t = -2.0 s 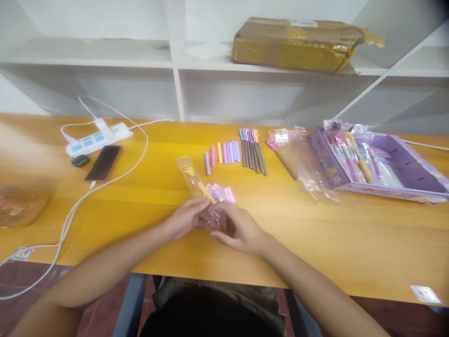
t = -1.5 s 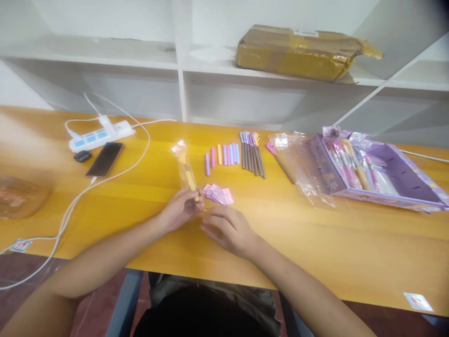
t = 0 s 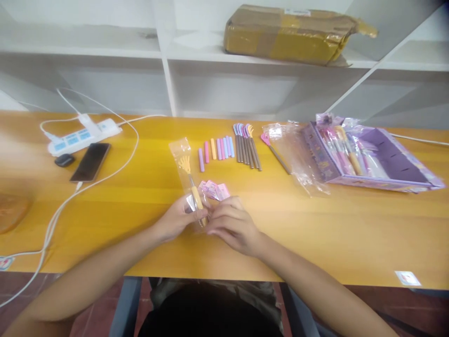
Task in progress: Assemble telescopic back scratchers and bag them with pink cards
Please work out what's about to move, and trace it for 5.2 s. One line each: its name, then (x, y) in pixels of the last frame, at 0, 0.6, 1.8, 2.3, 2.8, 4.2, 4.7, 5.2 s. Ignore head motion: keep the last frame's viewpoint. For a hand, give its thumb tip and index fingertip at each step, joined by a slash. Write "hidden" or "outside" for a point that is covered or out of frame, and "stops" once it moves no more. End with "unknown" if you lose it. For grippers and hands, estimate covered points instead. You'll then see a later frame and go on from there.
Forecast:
yellow back scratcher in clear bag: (193, 187) (191, 186) (201, 199) (186, 215) (209, 270) (207, 272) stops
pink card: hidden hidden hidden hidden hidden (229, 236) (228, 247) (226, 236)
left hand: (208, 210)/(210, 199) (211, 218)/(211, 205) (209, 229)/(215, 229) (174, 171)/(172, 167) (212, 222)/(215, 215) (209, 231)/(204, 229) (209, 232)/(210, 230) (207, 231)/(209, 223)
right hand: (209, 231)/(207, 230) (211, 211)/(213, 207) (217, 224)/(216, 238) (201, 245)/(209, 245) (224, 197)/(222, 183) (223, 226)/(216, 230) (223, 240)/(211, 243) (223, 230)/(210, 230)

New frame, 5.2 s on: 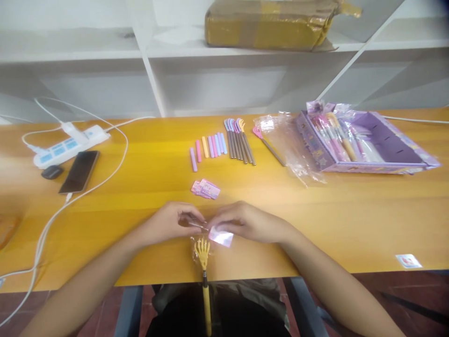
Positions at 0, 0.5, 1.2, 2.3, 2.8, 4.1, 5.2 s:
pink card: (221, 237) (212, 239) (201, 243) (204, 244) (206, 230) (208, 204) (200, 227)
left hand: (202, 233)/(205, 224) (207, 225)/(207, 222) (208, 219)/(205, 220) (206, 220)/(205, 219) (206, 217)/(206, 217) (202, 209)/(202, 209) (194, 201)/(197, 200)
right hand: (218, 231)/(205, 231) (213, 240)/(211, 234) (212, 246)/(215, 249) (220, 249)/(224, 255) (217, 230)/(217, 235) (213, 212)/(219, 203) (212, 219)/(201, 216)

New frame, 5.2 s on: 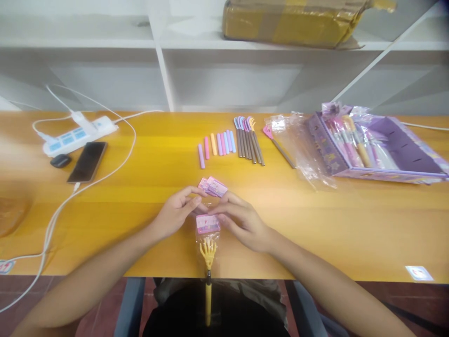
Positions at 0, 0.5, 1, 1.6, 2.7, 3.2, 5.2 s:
yellow back scratcher in clear bag: (208, 271) (208, 271) (208, 272) (213, 273) (208, 280) (211, 283) hidden
pink card: (208, 224) (206, 225) (206, 225) (211, 224) (211, 230) (212, 237) hidden
left hand: (203, 198)/(204, 197) (202, 197)/(203, 196) (203, 199)/(205, 199) (217, 239)/(212, 237) (217, 240)/(204, 245) (210, 242)/(219, 250) (217, 249)/(219, 252)
right hand: (220, 217)/(209, 213) (232, 220)/(217, 212) (218, 222)/(209, 196) (219, 220)/(216, 218) (209, 242)/(196, 214) (214, 247)/(194, 215) unknown

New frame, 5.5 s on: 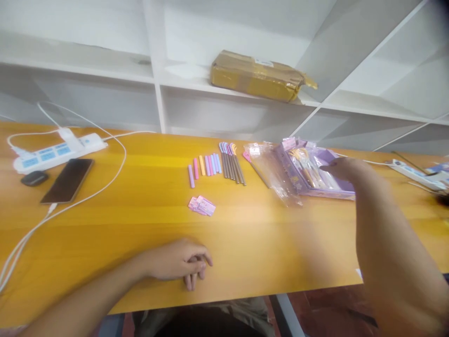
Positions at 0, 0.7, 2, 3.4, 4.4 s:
purple handle grip: (192, 176) (192, 176) (177, 169) (199, 219) (190, 206)
telescopic rod with purple claw: hidden hidden (261, 139) (252, 207) (232, 196)
left hand: (211, 265)/(211, 271) (197, 229)/(200, 232) (176, 175)/(175, 175) (193, 224)/(201, 214) (187, 204)/(188, 211)
right hand: (318, 161)/(328, 166) (260, 169)/(261, 170) (254, 149)/(253, 159) (240, 200)/(230, 210) unknown

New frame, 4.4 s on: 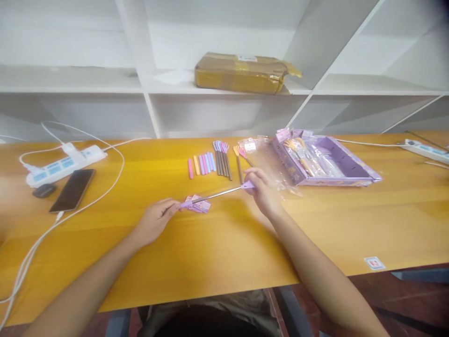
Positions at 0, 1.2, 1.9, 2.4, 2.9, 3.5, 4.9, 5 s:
purple handle grip: (182, 206) (179, 210) (177, 200) (176, 197) (172, 200) (172, 199) (179, 212) (177, 210)
telescopic rod with purple claw: (223, 193) (215, 202) (216, 187) (216, 186) (211, 190) (213, 191) (213, 204) (210, 203)
left hand: (179, 204)/(182, 211) (179, 210)/(185, 208) (169, 197)/(170, 196) (162, 191)/(170, 195) (164, 193)/(166, 200) (173, 200)/(170, 196) (182, 212)/(182, 210) (182, 210)/(182, 208)

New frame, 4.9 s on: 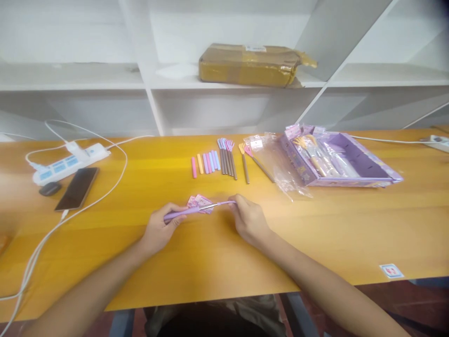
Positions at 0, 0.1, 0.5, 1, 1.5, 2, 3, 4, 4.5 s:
purple handle grip: (181, 213) (179, 211) (170, 198) (154, 161) (149, 171) (120, 176) (41, 117) (69, 123) (68, 124)
telescopic rod with purple claw: (216, 204) (213, 203) (222, 186) (217, 149) (206, 163) (203, 161) (240, 106) (238, 112) (235, 115)
left hand: (184, 213)/(184, 210) (184, 210)/(184, 208) (165, 209)/(168, 198) (162, 168)/(185, 153) (168, 172)/(183, 160) (173, 168)/(189, 157) (76, 118)/(75, 111) (88, 124)/(89, 112) (83, 122)/(82, 119)
right hand: (231, 203)/(228, 206) (230, 201)/(228, 205) (251, 180)/(264, 196) (237, 153)/(236, 148) (228, 158)/(219, 161) (227, 153)/(223, 166) (362, 94)/(375, 98) (367, 95)/(377, 105) (347, 119)/(352, 106)

